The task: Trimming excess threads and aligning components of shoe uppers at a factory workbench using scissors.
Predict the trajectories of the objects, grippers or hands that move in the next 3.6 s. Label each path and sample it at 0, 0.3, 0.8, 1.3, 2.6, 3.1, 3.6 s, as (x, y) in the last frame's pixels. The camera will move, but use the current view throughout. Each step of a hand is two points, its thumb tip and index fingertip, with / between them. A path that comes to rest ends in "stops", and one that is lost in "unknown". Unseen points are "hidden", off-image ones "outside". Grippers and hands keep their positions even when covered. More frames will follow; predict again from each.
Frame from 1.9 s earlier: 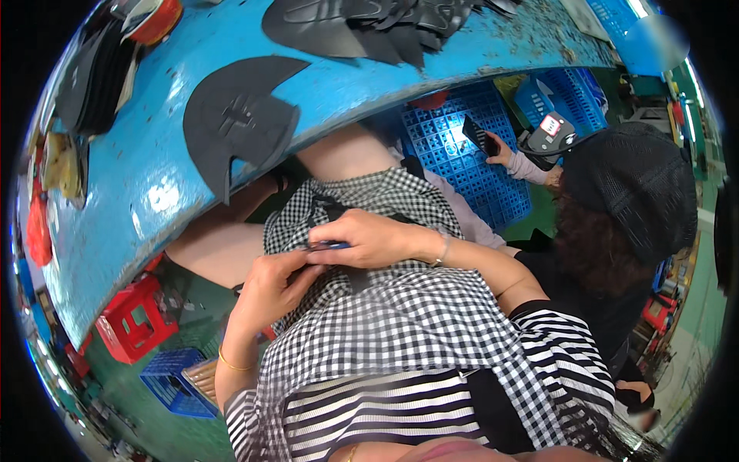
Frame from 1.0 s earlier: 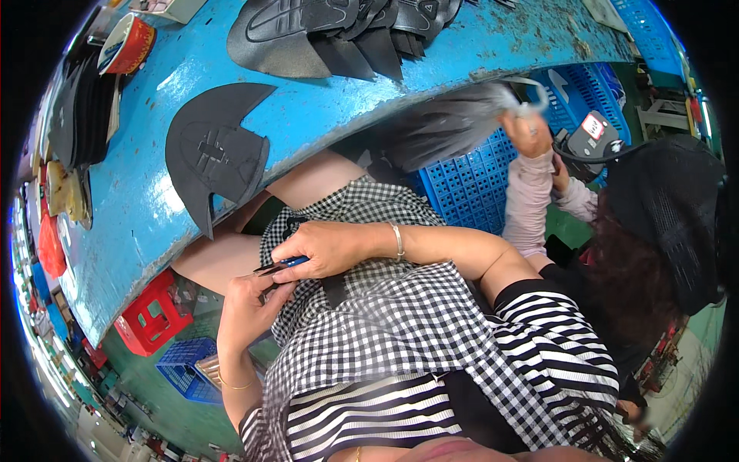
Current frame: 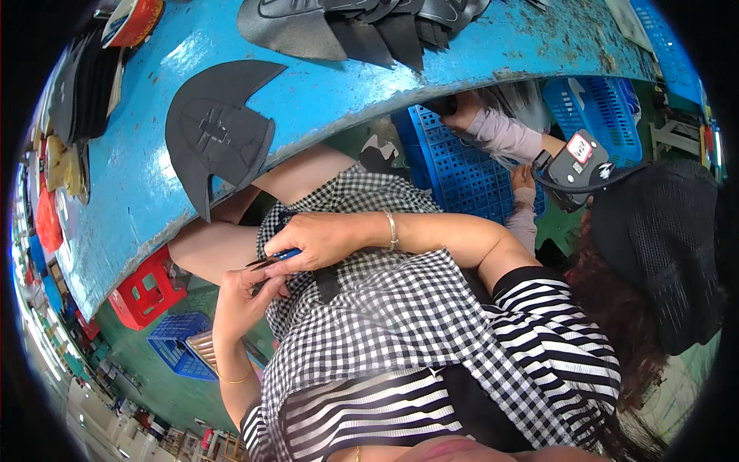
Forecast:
blue-handled thread snips: (274, 258) (271, 267) (272, 262) (272, 264) (258, 262) (263, 255) (289, 239)
long black fabric strip: hidden hidden hidden hidden (239, 285) (192, 309) (227, 357)
left hand: (280, 278)/(281, 280) (276, 285)/(280, 288) (278, 280)/(281, 283) (273, 284)/(276, 283) (213, 299)/(217, 296) (132, 325)/(124, 309) (161, 373)/(146, 345)
right hand: (272, 277)/(292, 261) (271, 285)/(290, 267) (272, 280)/(290, 264) (272, 281)/(292, 263) (248, 295)/(279, 292) (258, 282)/(283, 285) (264, 257)/(269, 252)

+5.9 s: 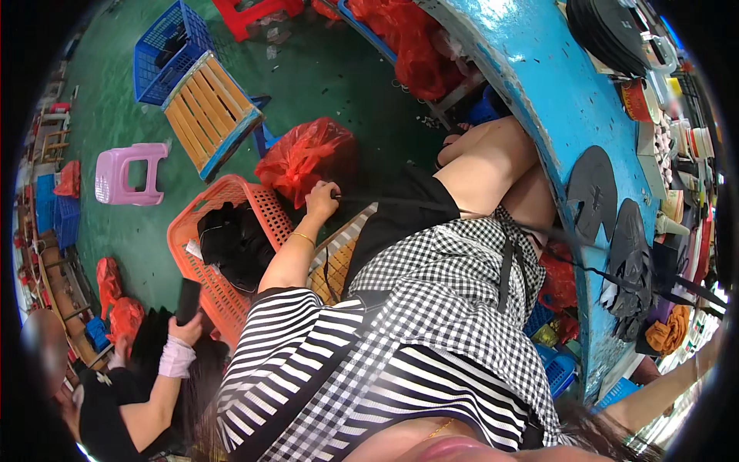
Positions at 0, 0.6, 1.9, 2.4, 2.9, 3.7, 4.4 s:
blue-handled thread snips: hidden hidden (564, 239) (533, 252) (534, 255) (568, 275) (629, 317)
long black fabric strip: (543, 231) (606, 274) (454, 226) (472, 247) (479, 264) (504, 230) (568, 242)
left hand: (332, 200)/(336, 192) (353, 207)/(349, 199) (279, 182)/(282, 195) (441, 229)/(443, 194) (465, 261)/(460, 257) (429, 193)/(420, 200) (595, 200)/(611, 194)

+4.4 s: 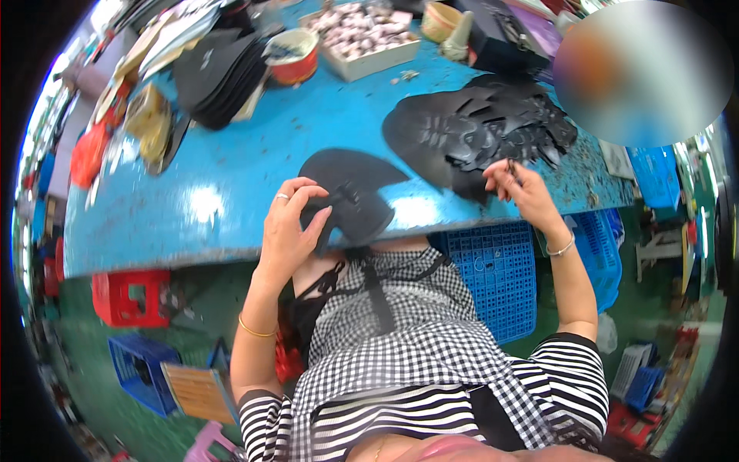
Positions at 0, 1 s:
blue-handled thread snips: (514, 173) (532, 86)
single black shoe upper: (346, 194) (435, 161)
left hand: (323, 215)/(321, 196) (432, 131)/(427, 118)
right hand: (499, 173)/(489, 177) (528, 90)/(526, 86)

